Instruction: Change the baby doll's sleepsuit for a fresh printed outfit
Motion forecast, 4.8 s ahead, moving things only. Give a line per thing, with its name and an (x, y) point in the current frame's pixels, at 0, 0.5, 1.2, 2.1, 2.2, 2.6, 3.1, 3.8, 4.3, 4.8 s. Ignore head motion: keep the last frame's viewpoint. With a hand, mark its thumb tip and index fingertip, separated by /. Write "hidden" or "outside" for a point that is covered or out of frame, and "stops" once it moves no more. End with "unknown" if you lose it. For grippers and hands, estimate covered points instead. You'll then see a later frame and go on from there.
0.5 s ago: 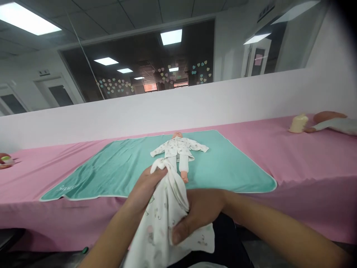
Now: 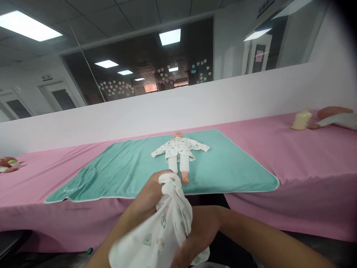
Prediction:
white printed baby pants: (165, 227) (179, 233) (181, 211) (181, 192) (181, 191) (183, 189) (182, 188) (180, 179) (178, 167) (174, 168)
left hand: (177, 188)/(173, 189) (185, 203)/(181, 204) (185, 191)/(185, 183) (186, 173)/(182, 169) (185, 171)/(182, 167) (184, 169)/(181, 167) (180, 167)/(180, 165) (179, 167)/(180, 169) (174, 154)/(174, 156) (177, 151)/(176, 152)

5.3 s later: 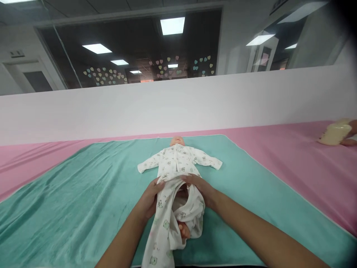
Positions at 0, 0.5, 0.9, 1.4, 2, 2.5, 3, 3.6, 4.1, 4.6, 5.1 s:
white printed baby pants: (170, 214) (167, 216) (175, 219) (173, 218) (179, 219) (178, 221) (170, 212) (170, 209) (181, 212) (181, 213) (170, 231)
left hand: (169, 181)/(176, 176) (164, 175)/(174, 177) (170, 187)/(176, 183) (174, 197)/(180, 188) (175, 193)/(180, 182) (172, 190)/(178, 182) (167, 181)/(173, 183) (169, 187)/(175, 180) (177, 201)/(181, 192) (177, 191)/(175, 174) (173, 240)/(169, 216)
right hand: (182, 178)/(178, 181) (181, 207)/(169, 196) (181, 186)/(171, 187) (182, 186)/(172, 188) (184, 185)/(172, 187) (181, 209)/(171, 201) (181, 227)/(173, 215) (178, 221)/(171, 209) (180, 199)/(179, 201) (178, 197)/(175, 188) (170, 223)/(175, 207)

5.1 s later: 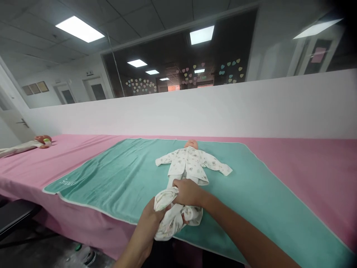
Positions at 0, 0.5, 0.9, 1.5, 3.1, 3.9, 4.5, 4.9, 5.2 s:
white printed baby pants: (174, 214) (178, 211) (179, 208) (179, 204) (181, 208) (178, 211) (186, 207) (187, 205) (184, 200)
left hand: (171, 208)/(172, 195) (169, 209)/(166, 199) (166, 198)/(163, 188) (169, 202)/(164, 186) (153, 163)/(152, 162) (168, 182)/(168, 187) (172, 190)/(180, 188) (173, 179)/(175, 185) (172, 181)/(168, 179)
right hand: (172, 201)/(178, 192) (174, 200)/(178, 192) (174, 200)/(178, 193) (174, 185)/(178, 184) unknown

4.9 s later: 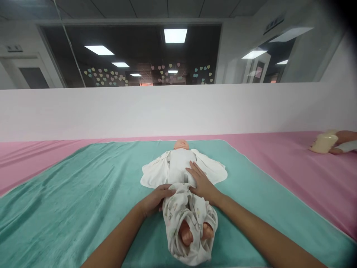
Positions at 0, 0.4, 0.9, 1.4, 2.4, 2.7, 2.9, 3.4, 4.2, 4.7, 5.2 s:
white printed baby pants: (189, 217) (184, 211) (179, 208) (181, 211) (186, 215) (185, 210) (184, 204) (186, 201) (183, 198) (186, 198) (186, 201)
left hand: (177, 192)/(178, 199) (174, 194)/(167, 192) (174, 195)/(175, 186) (176, 197)/(172, 190) (181, 198)/(175, 194) (176, 185)/(171, 190) (174, 169)/(169, 175) (175, 167)/(173, 167) (171, 166)/(172, 167) (181, 165)/(183, 165) (180, 166)/(180, 161)
right hand: (187, 187)/(186, 169) (200, 183)/(189, 177) (199, 187)/(199, 169) (197, 195)/(190, 179) (209, 185)/(202, 171) (208, 182)/(198, 176) (203, 171)/(197, 169) (199, 168)/(197, 158) (197, 160)/(199, 164) (197, 167)/(192, 164) (196, 165)/(191, 161)

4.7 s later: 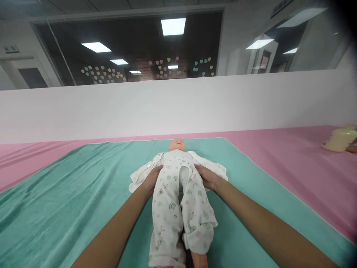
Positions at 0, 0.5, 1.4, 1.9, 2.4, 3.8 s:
left hand: (170, 170)/(174, 169) (170, 171)/(171, 165) (167, 169)/(169, 169) (164, 172)/(165, 171) (164, 160)/(166, 158) (165, 172)/(165, 158)
right hand: (190, 172)/(185, 168) (189, 170)/(184, 165) (188, 172)/(183, 167) (194, 172)/(192, 175) (191, 162)/(187, 163) (192, 173)/(192, 165)

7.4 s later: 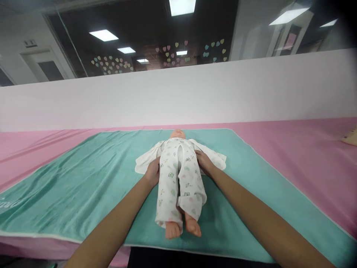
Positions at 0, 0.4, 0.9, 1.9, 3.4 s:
white printed baby pants: (179, 181) (178, 183) (179, 178) (180, 182) (179, 198)
right hand: (193, 155)/(188, 154) (191, 208)/(187, 203) (177, 222)/(175, 224) (205, 236)/(198, 227) (214, 172)/(212, 169)

